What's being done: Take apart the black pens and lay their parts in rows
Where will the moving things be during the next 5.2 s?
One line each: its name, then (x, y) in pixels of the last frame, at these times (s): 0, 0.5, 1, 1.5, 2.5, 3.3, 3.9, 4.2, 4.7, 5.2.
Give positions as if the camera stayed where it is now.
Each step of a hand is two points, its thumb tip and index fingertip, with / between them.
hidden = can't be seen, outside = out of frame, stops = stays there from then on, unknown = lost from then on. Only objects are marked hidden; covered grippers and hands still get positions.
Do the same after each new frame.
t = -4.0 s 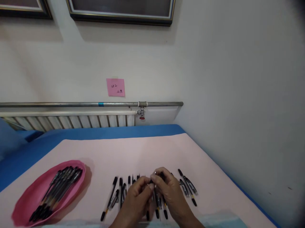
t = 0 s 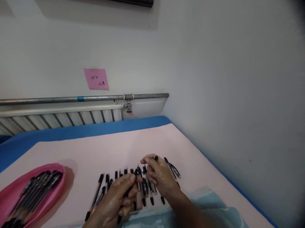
clear pen barrel with black ends: (129, 192) (130, 196) (90, 168) (95, 158) (106, 159) (105, 160) (106, 158) (106, 155) (102, 155) (97, 161)
thin black ink refill: (139, 166) (141, 167) (144, 160) (109, 150) (110, 150) (105, 151) hidden hidden hidden hidden
clear and black pen cap: (156, 159) (155, 160) (162, 152) (122, 138) (120, 141) (109, 155) (111, 154) (111, 153) (111, 154) (112, 151)
left hand: (135, 173)/(140, 180) (137, 175)/(142, 183) (98, 155)/(99, 157) (94, 148)/(96, 152) (110, 150)/(109, 149) (103, 149)/(101, 150) (107, 155)/(104, 156) (109, 156)/(105, 157) (104, 156)/(102, 157) (99, 157)/(96, 156)
right hand: (146, 157)/(147, 160) (142, 159)/(146, 159) (150, 148)/(156, 149) (114, 137)/(117, 137) (113, 139)/(113, 140) (108, 156)/(108, 158) (110, 155)/(111, 157) (110, 154)/(111, 156) (108, 155)/(111, 157) (115, 151)/(113, 146)

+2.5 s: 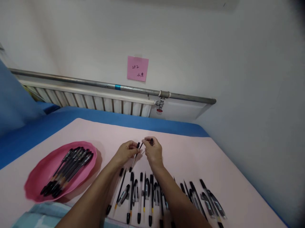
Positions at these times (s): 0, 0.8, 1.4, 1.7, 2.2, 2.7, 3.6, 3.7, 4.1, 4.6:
clear pen barrel with black ends: (135, 157) (131, 156) (132, 155) (133, 151) (129, 150) (123, 154) (122, 154) (123, 155) (125, 154) (126, 155)
thin black ink refill: (140, 149) (132, 147) hidden hidden hidden hidden hidden hidden (130, 147) (131, 147)
clear and black pen cap: (152, 142) (136, 153) (138, 152) (139, 152) (138, 153) (139, 149) (139, 150) (139, 150) (135, 152) (134, 152)
left hand: (141, 150)/(138, 147) (130, 144)/(128, 143) (133, 152)/(130, 151) (136, 153)/(131, 153) (131, 152)/(128, 151) (126, 150)/(122, 149) (124, 147)/(119, 147) (124, 148)/(121, 147) (128, 150)/(124, 149) (130, 151)/(126, 151)
right hand: (145, 138)/(144, 138) (135, 153)/(134, 155) (137, 153)/(137, 155) (137, 152)/(137, 155) (135, 152)/(137, 155) (142, 150)/(141, 144) (140, 152)/(140, 152) (140, 152)/(140, 153) (137, 155)/(136, 154) (136, 157)/(133, 155)

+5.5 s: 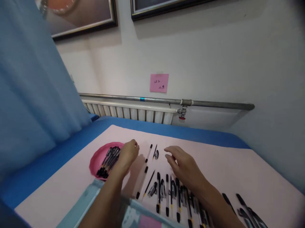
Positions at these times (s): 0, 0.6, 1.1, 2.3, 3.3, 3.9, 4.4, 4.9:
clear pen barrel with black ends: hidden hidden (205, 186) (199, 194) (194, 194) (199, 192) stops
clear and black pen cap: hidden hidden (212, 175) (205, 180) (231, 180) (217, 183) (219, 185) (220, 185)
left hand: (139, 146)/(136, 145) (110, 154)/(107, 153) (208, 184)/(210, 184) (204, 197)/(204, 200) (200, 196)/(200, 203) stops
right hand: (169, 154)/(163, 151) (183, 194)/(177, 194) (216, 180)/(201, 179) (203, 178)/(193, 180) (220, 176)/(220, 180) (206, 179)/(202, 181) (204, 178)/(203, 182) (204, 178)/(201, 180)

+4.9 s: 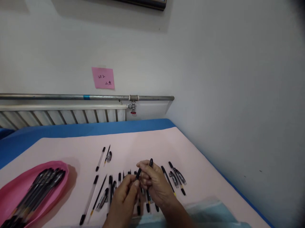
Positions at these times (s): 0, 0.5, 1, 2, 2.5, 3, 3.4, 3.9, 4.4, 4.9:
clear pen barrel with black ends: (101, 159) (101, 159) (101, 159) (101, 159) (101, 159) (101, 159) (101, 159) (101, 159) (103, 151) (105, 151)
clear pen barrel with black ends: (137, 177) (137, 176) (136, 176) (137, 177) (129, 184) (116, 154) (115, 156) stops
thin black ink refill: hidden hidden hidden hidden (149, 154) (129, 145) (126, 150) (123, 155) (115, 157) (115, 157)
clear and black pen cap: (151, 163) (151, 163) (150, 162) (151, 163) (167, 147) (143, 135) (136, 139) (131, 141) (125, 151) (124, 151)
left hand: (139, 178)/(142, 184) (138, 179)/(141, 184) (140, 177)/(139, 184) (139, 177)/(137, 185) (135, 178)/(131, 186) (119, 144)/(116, 146) (117, 147)/(114, 146) (102, 153)/(101, 152) (104, 153)/(104, 154) (105, 154)/(105, 156)
right hand: (140, 163)/(140, 166) (142, 162)/(141, 163) (141, 162)/(140, 164) (140, 164)/(142, 165) (157, 142)/(160, 144) (135, 135)/(138, 135) (131, 138)/(132, 139) (127, 142)/(127, 143) (124, 153)/(124, 154) (123, 153)/(123, 155)

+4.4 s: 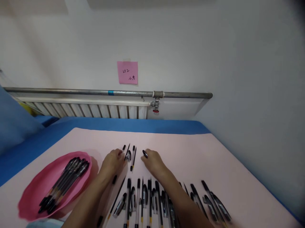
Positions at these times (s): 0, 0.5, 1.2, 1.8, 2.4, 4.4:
clear pen barrel with black ends: (122, 151) (124, 152) (124, 151) (124, 151) (124, 152) (121, 162)
clear and black pen cap: (145, 154) (144, 154) (143, 153) (139, 154) (136, 155) (138, 159)
right hand: (143, 157)/(144, 158) (143, 157)/(143, 159) (143, 155)/(140, 151) (141, 157)/(139, 158) (138, 158)/(136, 158) (184, 184)/(176, 180)

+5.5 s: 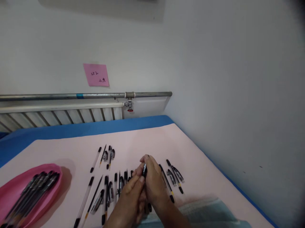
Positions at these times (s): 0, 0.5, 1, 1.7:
clear pen barrel with black ends: (142, 179) (136, 178) (135, 174) (135, 172)
clear and black pen cap: (145, 168) (163, 153) (149, 163) (148, 161)
left hand: (145, 173)/(145, 171) (141, 173)/(142, 177) (140, 172)/(138, 176) (137, 171)/(136, 181)
right hand: (147, 157)/(140, 163) (158, 149)/(159, 150) (139, 161)/(140, 165) (139, 159)/(138, 160)

